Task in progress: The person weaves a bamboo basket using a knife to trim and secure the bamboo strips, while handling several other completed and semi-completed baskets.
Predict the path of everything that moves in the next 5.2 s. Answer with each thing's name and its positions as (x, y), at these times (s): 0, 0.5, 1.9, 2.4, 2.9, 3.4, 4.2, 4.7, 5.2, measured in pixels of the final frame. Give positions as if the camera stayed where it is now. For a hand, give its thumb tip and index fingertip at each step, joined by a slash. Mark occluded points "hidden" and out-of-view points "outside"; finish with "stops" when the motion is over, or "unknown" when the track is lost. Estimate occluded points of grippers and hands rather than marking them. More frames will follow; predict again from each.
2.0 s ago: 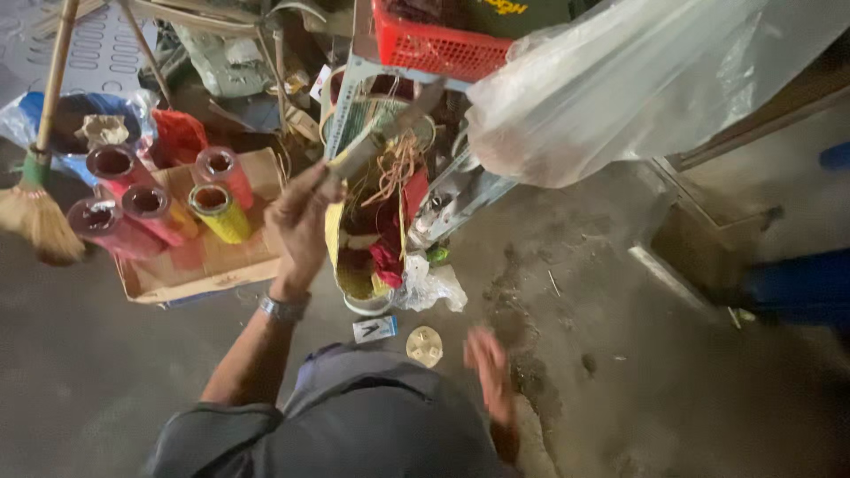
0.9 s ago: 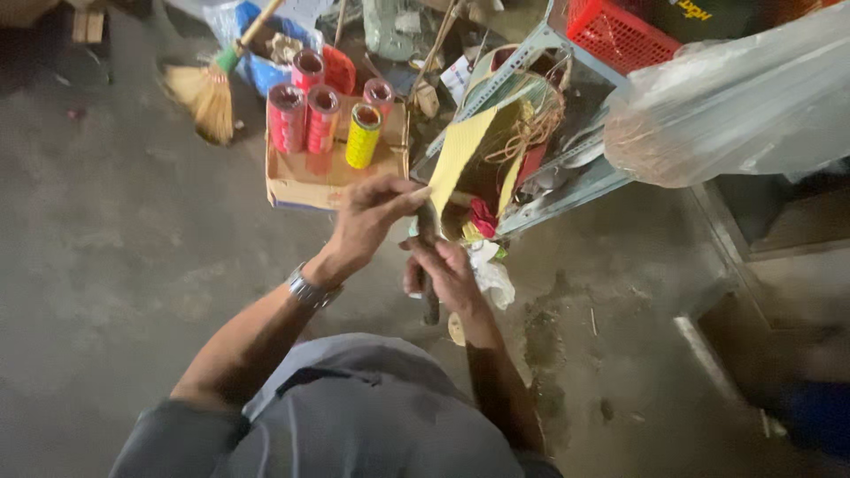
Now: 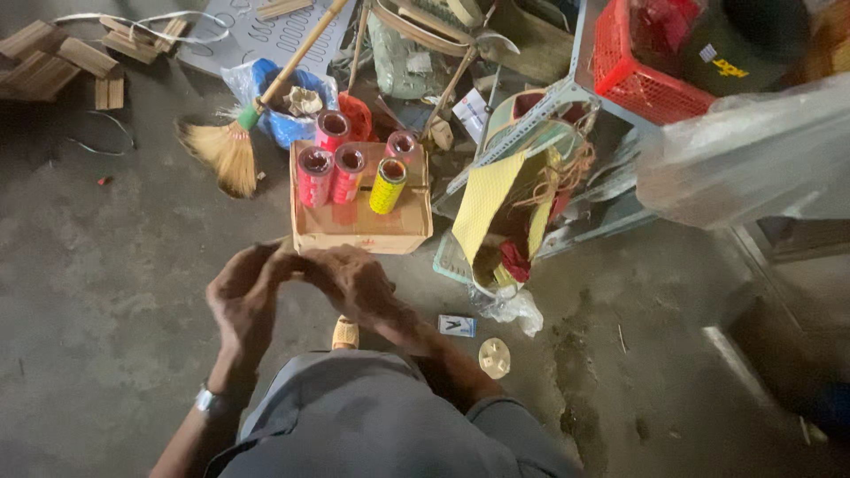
dark-bladed knife: (319, 270) (319, 221) outside outside outside hidden hidden hidden hidden
left hand: (278, 256)/(280, 243) (107, 210)/(142, 225) outside outside outside unknown
right hand: (305, 273)/(302, 254) (323, 230)/(318, 218) outside outside outside unknown

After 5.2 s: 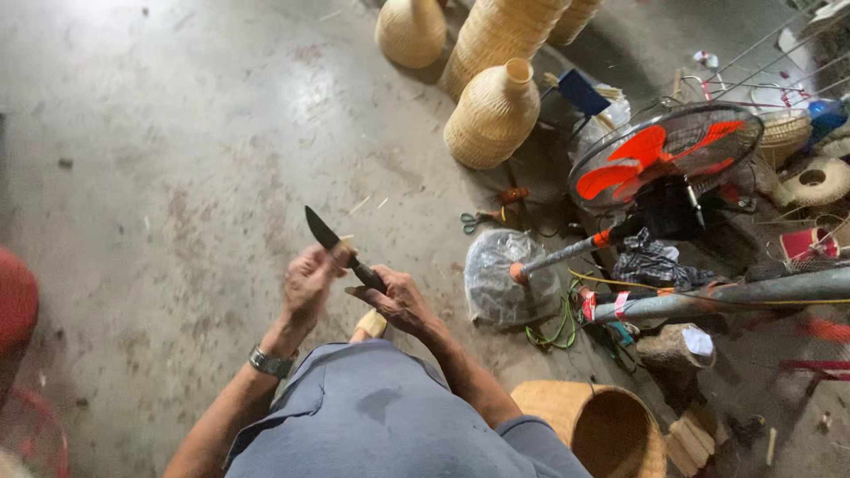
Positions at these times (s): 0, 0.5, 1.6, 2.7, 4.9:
dark-bladed knife: (341, 251) (309, 121) (424, 1) outside (464, 27)
bundle of bamboo strips: hidden (588, 83) (588, 83) (588, 83) (600, 60)
left hand: (339, 251)/(348, 246) (327, 130)/(327, 136) (435, 10)/(430, 20) outside (464, 20)/(459, 29)
right hand: (357, 292)/(365, 282) (414, 199)/(423, 198) (503, 118)/(502, 131) (578, 74)/(583, 95) (605, 52)/(607, 55)

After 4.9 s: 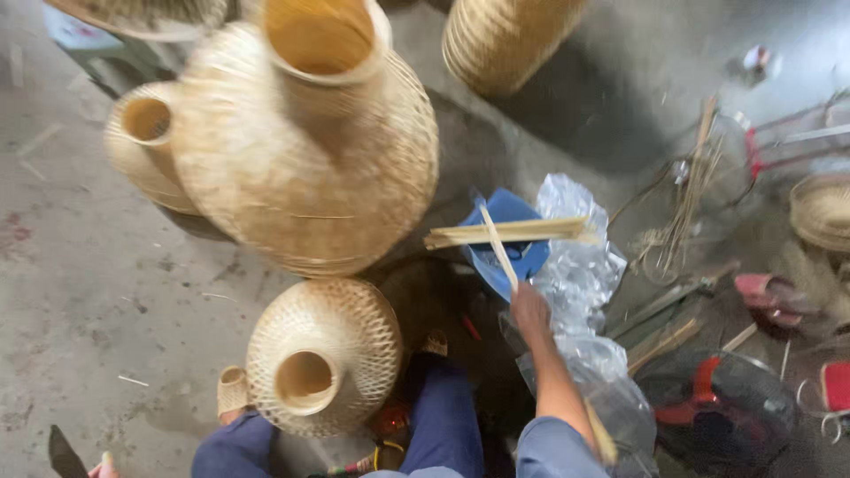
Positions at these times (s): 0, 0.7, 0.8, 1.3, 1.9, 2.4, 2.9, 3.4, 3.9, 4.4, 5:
dark-bladed knife: (66, 455) outside outside outside outside hidden hidden hidden outside outside outside
bundle of bamboo strips: (511, 272) (332, 446) (226, 458) outside outside hidden hidden hidden outside outside outside
left hand: (62, 442)/(66, 448) outside outside outside outside unknown
right hand: (510, 287)/(516, 287) outside outside outside outside unknown

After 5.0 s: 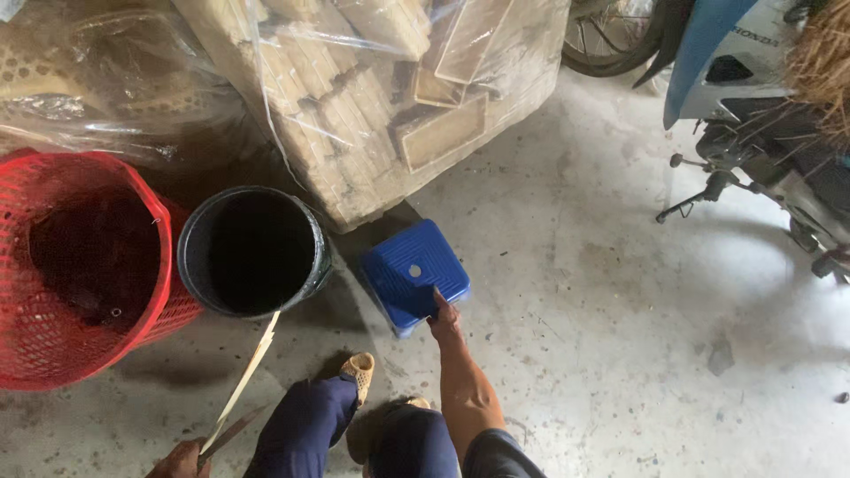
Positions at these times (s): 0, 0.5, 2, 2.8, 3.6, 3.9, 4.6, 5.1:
dark-bladed knife: (228, 434) hidden outside outside outside outside outside outside
bundle of bamboo strips: (239, 388) (230, 371) outside outside outside outside outside outside
blue plastic stool: (416, 274) outside outside outside outside outside outside outside
left hand: (215, 411)/(201, 415) (201, 415)/(190, 410) outside outside outside outside outside outside
right hand: (432, 277)/(434, 280) outside outside outside outside unknown

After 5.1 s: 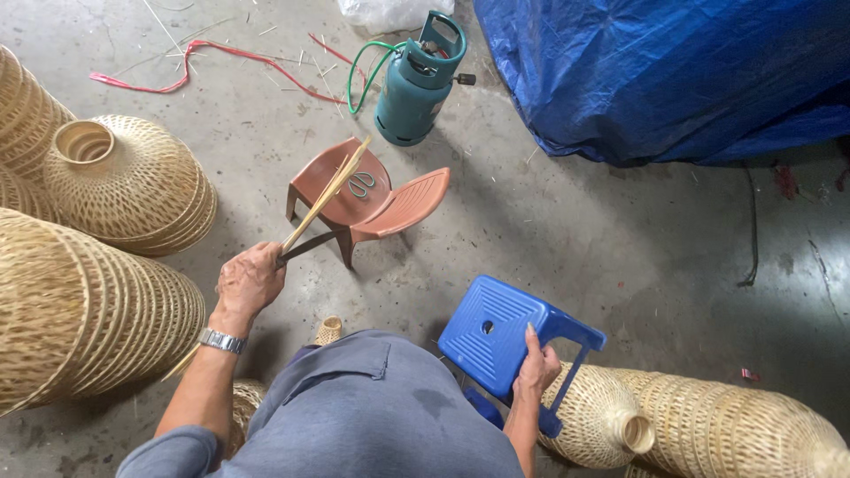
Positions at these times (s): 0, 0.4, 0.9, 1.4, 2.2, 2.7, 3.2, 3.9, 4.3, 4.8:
dark-bladed knife: (303, 248) (355, 196) (392, 159) (417, 83) (393, 23) (389, 71) (435, 83) (388, 150) (378, 190) (378, 189)
bundle of bamboo strips: (295, 236) (333, 196) (364, 169) (381, 102) (406, 65) (402, 106) (432, 112) (450, 176) stops
blue plastic stool: (507, 339) (541, 271) (530, 182) (515, 135) (444, 152) (442, 169) (430, 163) stops
brown plastic chair: (361, 206) (361, 206) (361, 206) (361, 206) (361, 206) (361, 206) (361, 206) (361, 206) (377, 214) (380, 212)
left hand: (281, 262)/(277, 259) (338, 211)/(333, 208) (377, 174)/(373, 173) (402, 92)/(397, 83) (405, 26)/(405, 35) (404, 79)/(403, 84) (446, 93)/(440, 97) (392, 154)/(381, 142) (371, 190)/(361, 191) (372, 188)/(363, 190)
right hand: (530, 329)/(527, 344) (569, 260)/(560, 264) (562, 167)/(546, 174) (552, 123)/(534, 130) (472, 149)/(456, 141) (470, 158)/(459, 160) (439, 136)/(438, 137) (439, 169)/(446, 172) (370, 175)/(369, 170) (375, 174)/(369, 169)

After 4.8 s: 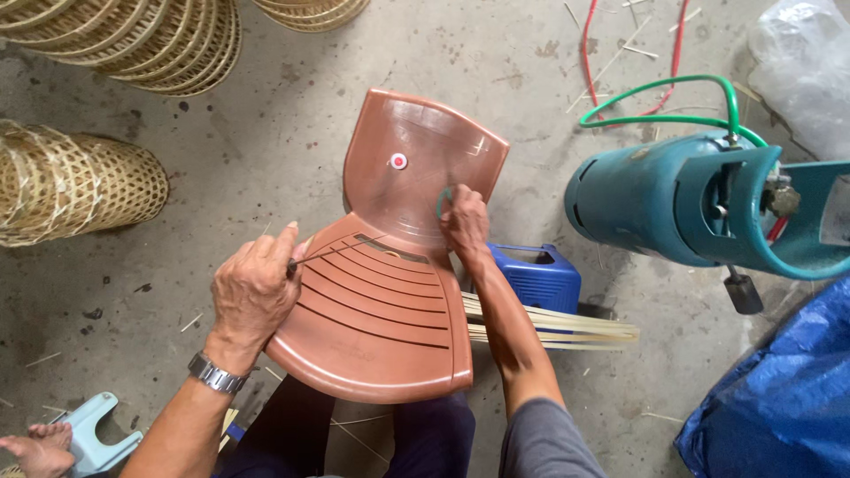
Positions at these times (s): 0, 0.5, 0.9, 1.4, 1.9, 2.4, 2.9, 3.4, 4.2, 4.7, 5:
dark-bladed knife: (316, 256) (321, 254) (313, 255) (309, 257) (306, 249) (319, 250) (297, 256) (79, 227) (148, 268) (102, 33) outside
green-handled scissors: (448, 197) (538, 287) (536, 294) stops
small white glue bottle with red cap: (398, 161) (398, 161) (398, 161) (505, 218) (571, 301) (565, 301) (565, 301) hidden hidden hidden hidden
brown plastic chair: (396, 246) (396, 244) (393, 247) (395, 243) (397, 246) (399, 247) (394, 247) (399, 235) (486, 204) (475, 97) (475, 97)
left hand: (307, 245)/(296, 227) (309, 246)/(297, 226) (302, 244)/(290, 225) (303, 251)/(294, 233) (299, 248)/(281, 231) (307, 244)/(292, 235) (298, 247)/(288, 253) (40, 234)/(54, 223) (113, 294)/(114, 274) (97, 95)/(105, 75) outside
right hand: (453, 209)/(456, 196) (526, 286)/(555, 275) (421, 195)/(430, 154) (497, 221)/(511, 213) (565, 285)/(580, 291) (545, 322)/(569, 330) (378, 434)/(359, 390) (412, 323)/(429, 305) (617, 249)/(633, 253) (505, 111)/(531, 123) outside

